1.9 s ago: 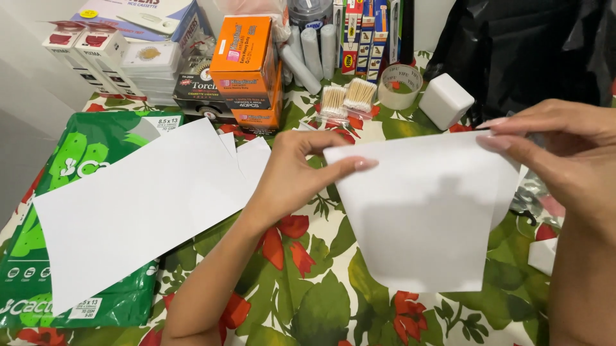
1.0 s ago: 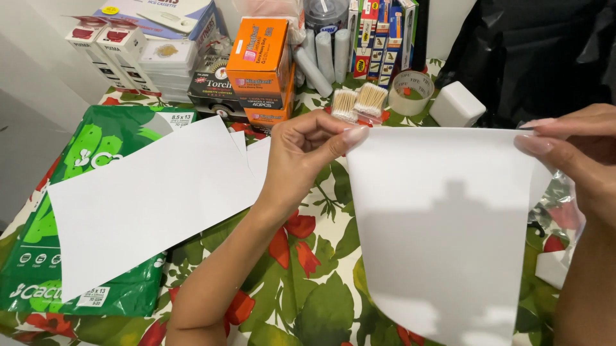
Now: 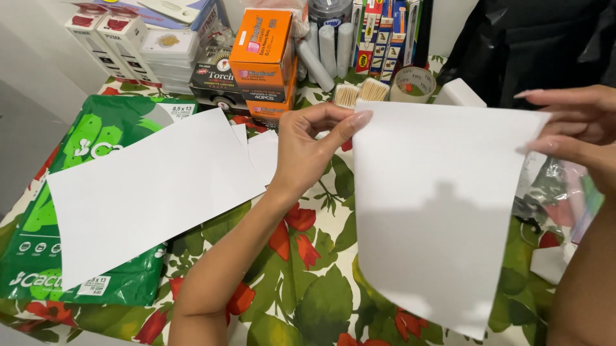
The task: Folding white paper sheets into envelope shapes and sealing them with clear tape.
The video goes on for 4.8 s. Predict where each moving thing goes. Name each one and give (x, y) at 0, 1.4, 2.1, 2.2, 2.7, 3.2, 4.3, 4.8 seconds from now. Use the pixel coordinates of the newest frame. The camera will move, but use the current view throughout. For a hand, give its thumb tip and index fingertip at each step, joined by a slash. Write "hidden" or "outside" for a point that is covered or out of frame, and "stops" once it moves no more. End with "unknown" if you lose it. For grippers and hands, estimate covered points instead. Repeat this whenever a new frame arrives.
white paper sheet: (438, 211) (426, 178) (408, 232) (406, 225) (402, 218) stops
left hand: (364, 117)/(365, 123) (352, 177)/(348, 171) (345, 255)/(353, 216) (349, 257)/(352, 216) (349, 253)/(349, 211) (348, 251)/(346, 208) (347, 253)/(346, 207) (346, 259)/(347, 208)

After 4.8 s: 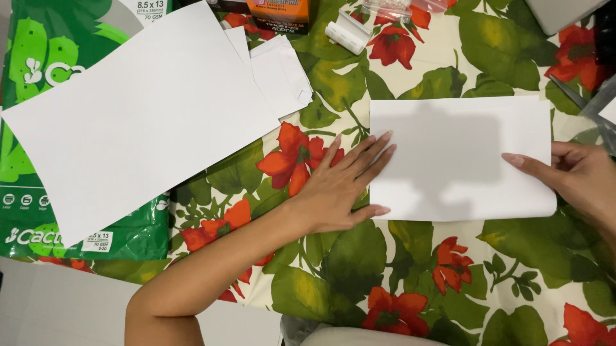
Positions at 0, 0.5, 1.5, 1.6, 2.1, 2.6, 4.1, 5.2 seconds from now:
white paper sheet: (461, 159) (476, 156) (468, 165) (468, 167) (462, 168) (449, 186) (449, 181) (446, 180)
left hand: (389, 210)/(394, 148) (391, 218)/(400, 148) (392, 221)/(402, 152) (391, 220)/(401, 152) (389, 224)/(401, 154) (389, 184)/(399, 158) (409, 124)/(413, 118) (421, 148)/(435, 117)
right hand: (510, 157)/(538, 176) (394, 269)/(410, 193) (408, 294)/(409, 224) (400, 297)/(401, 224) (531, 263)/(554, 213) (474, 169)/(474, 115) (445, 155)/(453, 97) (444, 155)/(446, 105)

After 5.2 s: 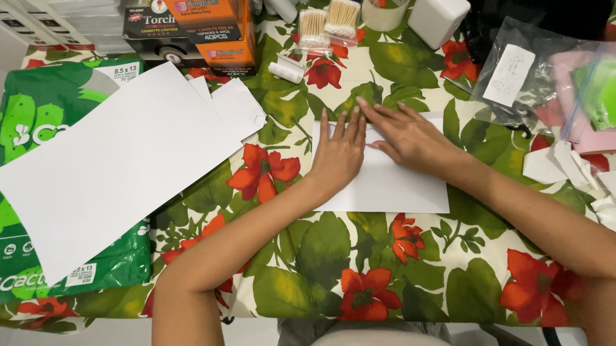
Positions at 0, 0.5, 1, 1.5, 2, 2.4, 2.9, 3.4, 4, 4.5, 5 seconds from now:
left hand: (358, 145)/(362, 119) (361, 145)/(361, 121) (363, 143)/(359, 121) (364, 144)/(361, 118) (364, 147)/(352, 117) (334, 149)/(311, 121) (365, 163)/(344, 123) (364, 163)/(343, 121) (363, 161)/(342, 122) (364, 162)/(342, 115) (337, 123)/(340, 122)
right hand: (370, 144)/(362, 106) (369, 144)/(360, 116) (403, 153)/(425, 111) (386, 161)/(382, 120) (385, 160)/(384, 120) (386, 159)/(388, 120) (387, 160)/(383, 122) (370, 156)/(374, 118) (406, 158)/(437, 114) (428, 132)/(432, 104) (421, 131)/(413, 115)

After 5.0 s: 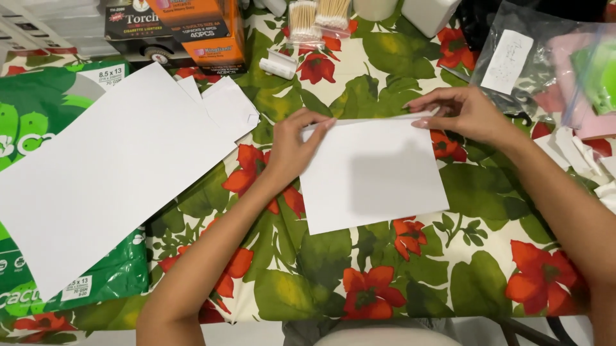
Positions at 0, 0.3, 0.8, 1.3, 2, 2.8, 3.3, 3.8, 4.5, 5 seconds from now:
white paper sheet: (372, 173) (375, 162) (380, 152) (383, 149) (383, 143) (385, 151) (379, 155) (371, 140) (409, 136) (410, 126)
left hand: (331, 124)/(335, 122) (325, 114)/(329, 118) (333, 128)/(333, 118) (320, 116)/(329, 108) (315, 111)/(323, 101) (312, 117)/(324, 107) (307, 119)/(313, 122) (312, 106)/(294, 111) (413, 63)/(414, 12) (451, 39)/(448, 41)
right hand: (418, 127)/(409, 111) (431, 106)/(423, 104) (442, 91)/(440, 103) (444, 100)/(434, 80) (447, 94)/(440, 80) (446, 103)/(439, 85) (458, 104)/(442, 103) (460, 101)/(454, 103) (431, 97)/(420, 112) (423, 71)/(413, 73)

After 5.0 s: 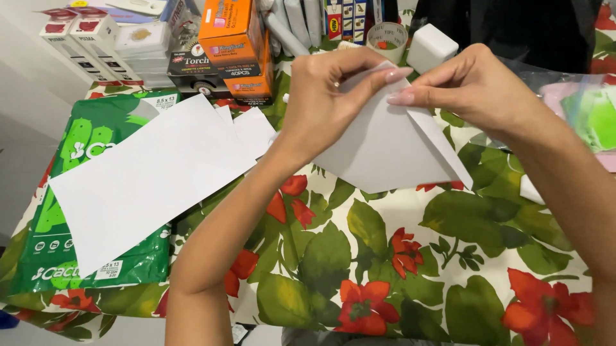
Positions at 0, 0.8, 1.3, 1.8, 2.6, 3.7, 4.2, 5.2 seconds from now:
white paper sheet: (385, 136) (343, 121) (384, 168) (383, 171) (381, 170) (382, 167) (381, 166) (402, 169)
strip of clear tape: hidden hidden hidden hidden hidden hidden (363, 43) (366, 160)
left hand: (399, 71)/(401, 74) (341, 39)/(336, 56) (322, 125)/(320, 142) (350, 180)/(344, 147) (350, 179)/(340, 145) (349, 177)/(340, 142) (349, 177)/(339, 142) (371, 233)/(360, 188)
right hand: (399, 99)/(393, 100) (402, 128)/(411, 126) (436, 124)/(432, 116) (393, 95)/(397, 89) (370, 43)/(376, 43) (369, 54)/(375, 54) (369, 45)/(372, 49) (368, 157)/(366, 154)

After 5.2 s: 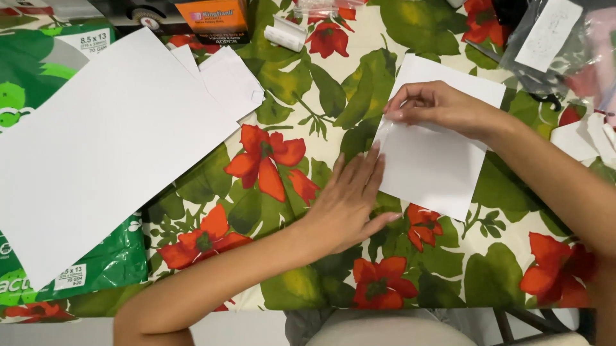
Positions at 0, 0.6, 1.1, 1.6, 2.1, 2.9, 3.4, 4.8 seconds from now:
white paper sheet: (438, 136) (427, 114) stops
strip of clear tape: (387, 123) (378, 130) (371, 137) (371, 134) (371, 135) (372, 132) (371, 129) (377, 117)
left hand: (399, 218)/(382, 161) (373, 218)/(366, 153) (371, 227)/(355, 163) stops
right hand: (391, 120)/(386, 115) (380, 140)/(379, 131) (368, 156)/(367, 147) (368, 156)/(369, 149) (367, 155)/(368, 146) (368, 155)/(369, 136) (365, 154)/(388, 107) (370, 137)/(387, 94)

